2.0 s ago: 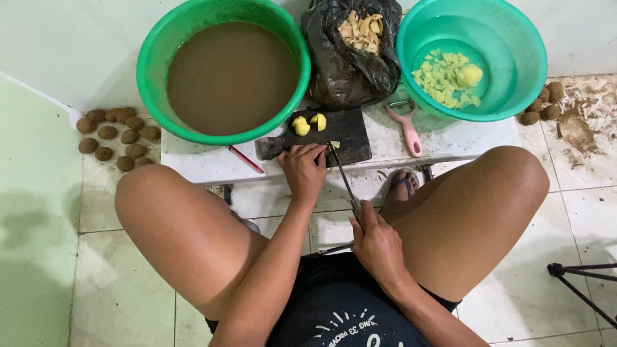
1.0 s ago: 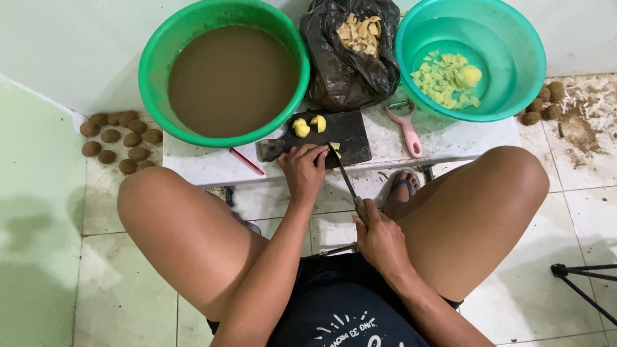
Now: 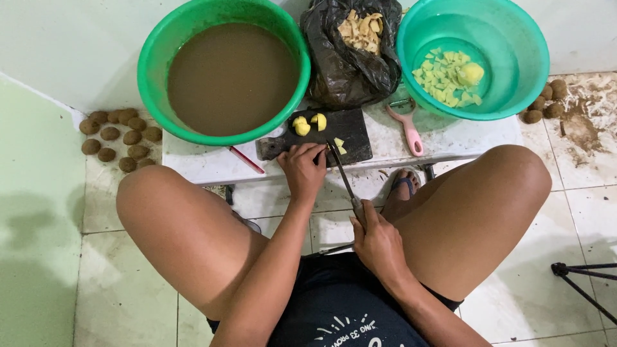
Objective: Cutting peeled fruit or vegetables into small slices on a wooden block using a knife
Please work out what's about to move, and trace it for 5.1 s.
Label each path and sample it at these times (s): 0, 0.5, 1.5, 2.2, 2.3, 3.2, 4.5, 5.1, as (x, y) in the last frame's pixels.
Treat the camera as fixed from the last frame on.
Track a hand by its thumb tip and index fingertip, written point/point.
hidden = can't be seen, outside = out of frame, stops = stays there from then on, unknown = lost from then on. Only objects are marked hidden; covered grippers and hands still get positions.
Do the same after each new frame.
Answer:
right hand: (353, 220)/(362, 201) (349, 212)/(358, 195) (354, 221)/(364, 202) (350, 216)/(360, 198) (349, 215)/(359, 197) (356, 214)/(366, 196) (352, 218)/(363, 201) (355, 208)/(362, 186)

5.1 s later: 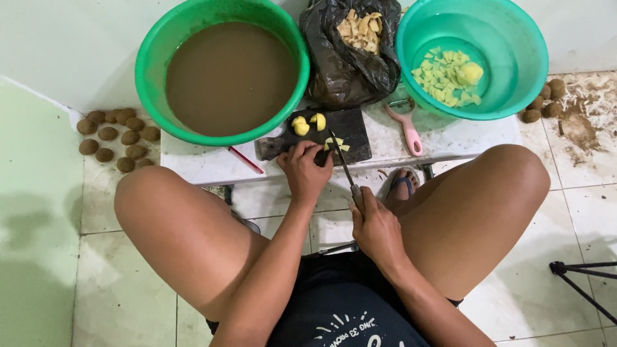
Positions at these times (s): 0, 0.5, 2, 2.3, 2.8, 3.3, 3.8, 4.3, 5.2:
knife with grey handle: (348, 175) (350, 173) (351, 185) (348, 186) (346, 183) (352, 187) (346, 186) (351, 192) (349, 187)
right hand: (355, 208)/(362, 186) (353, 203)/(363, 183) (355, 217)/(364, 198) (352, 218)/(361, 198) (349, 214)/(358, 196) (355, 220)/(366, 201) (350, 218)/(360, 198) (356, 224)/(366, 205) (353, 218)/(363, 199)

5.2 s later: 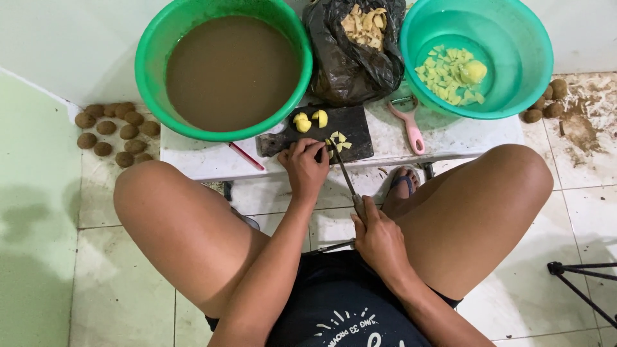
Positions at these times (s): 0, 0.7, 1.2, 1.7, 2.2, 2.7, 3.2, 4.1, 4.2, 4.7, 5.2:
knife with grey handle: (350, 185) (348, 180) (351, 184) (350, 182) (349, 182) (358, 172) (384, 175) (399, 174) (391, 168) (382, 176) (382, 180)
left hand: (323, 146)/(324, 146) (323, 146)/(323, 142) (324, 146)/(324, 145) (322, 143)/(323, 143) (312, 147)/(319, 138) (307, 150)/(313, 136) (367, 156)/(361, 146) (327, 135)/(322, 123) (334, 129)/(326, 116) (332, 126)/(325, 115) (322, 130)/(323, 113)
right hand: (354, 217)/(364, 198) (353, 212)/(364, 194) (359, 213)/(367, 193) (356, 215)/(365, 193) (359, 212)/(365, 192) (364, 201)/(373, 184) (400, 201)/(395, 179) (405, 204)/(410, 179) (396, 207)/(405, 180) (391, 210)/(396, 182) (389, 210)/(392, 182)

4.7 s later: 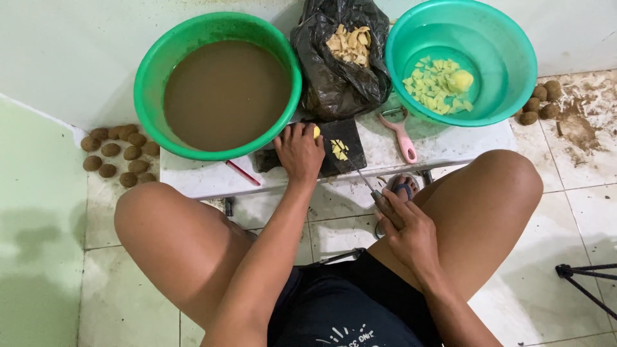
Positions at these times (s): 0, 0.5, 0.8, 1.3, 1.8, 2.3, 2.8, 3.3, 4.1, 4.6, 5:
knife with grey handle: (369, 185) (369, 189) (363, 187) (362, 187) (362, 188) (365, 190) (356, 186) (355, 187) (340, 191) stops
peeled potato wedge: (315, 132) (315, 133) (314, 132) (314, 130) (310, 140) (313, 146) (316, 146) (318, 157) stops
left hand: (321, 137)/(313, 127) (312, 142)/(311, 126) (318, 141)/(311, 130) (316, 139)/(311, 134) (313, 148)/(310, 136) (316, 153)/(309, 147) (321, 155)/(314, 143) (321, 163)/(315, 154) (316, 162)/(318, 157) (314, 165)/(316, 162) (315, 166)/(316, 162)
right hand: (379, 218)/(382, 191) (378, 218)/(378, 191) (377, 219)/(376, 191) (372, 217)/(372, 192) (370, 218)/(372, 193) (373, 216)/(375, 191) (369, 218)/(373, 196) (367, 218)/(372, 198) (346, 222)/(353, 204) (343, 223)/(350, 204) (342, 225)/(350, 205)

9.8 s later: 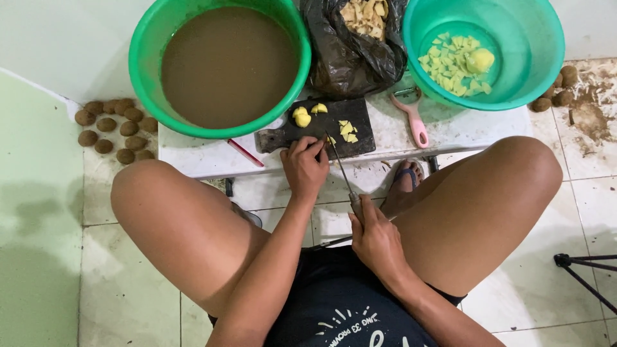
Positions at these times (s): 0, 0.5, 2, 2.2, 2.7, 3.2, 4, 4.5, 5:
knife with grey handle: (347, 183) (345, 180) (346, 185) (347, 186) (348, 182) (363, 178) (386, 186) (353, 179) (345, 182)
left hand: (323, 147)/(324, 141) (323, 146)/(325, 140) (322, 149)/(323, 143) (322, 148)/(323, 142) (324, 145)/(325, 138) (330, 147)/(327, 133) (343, 146)/(336, 133) (317, 145)/(318, 146) (319, 149)/(320, 144)
right hand: (351, 216)/(359, 196) (349, 209)/(357, 192) (351, 216)/(360, 197) (351, 215)/(360, 196) (351, 212)/(361, 193) (372, 213)/(377, 187) (397, 224)/(400, 193) (361, 213)/(367, 190) (351, 215)/(357, 191)

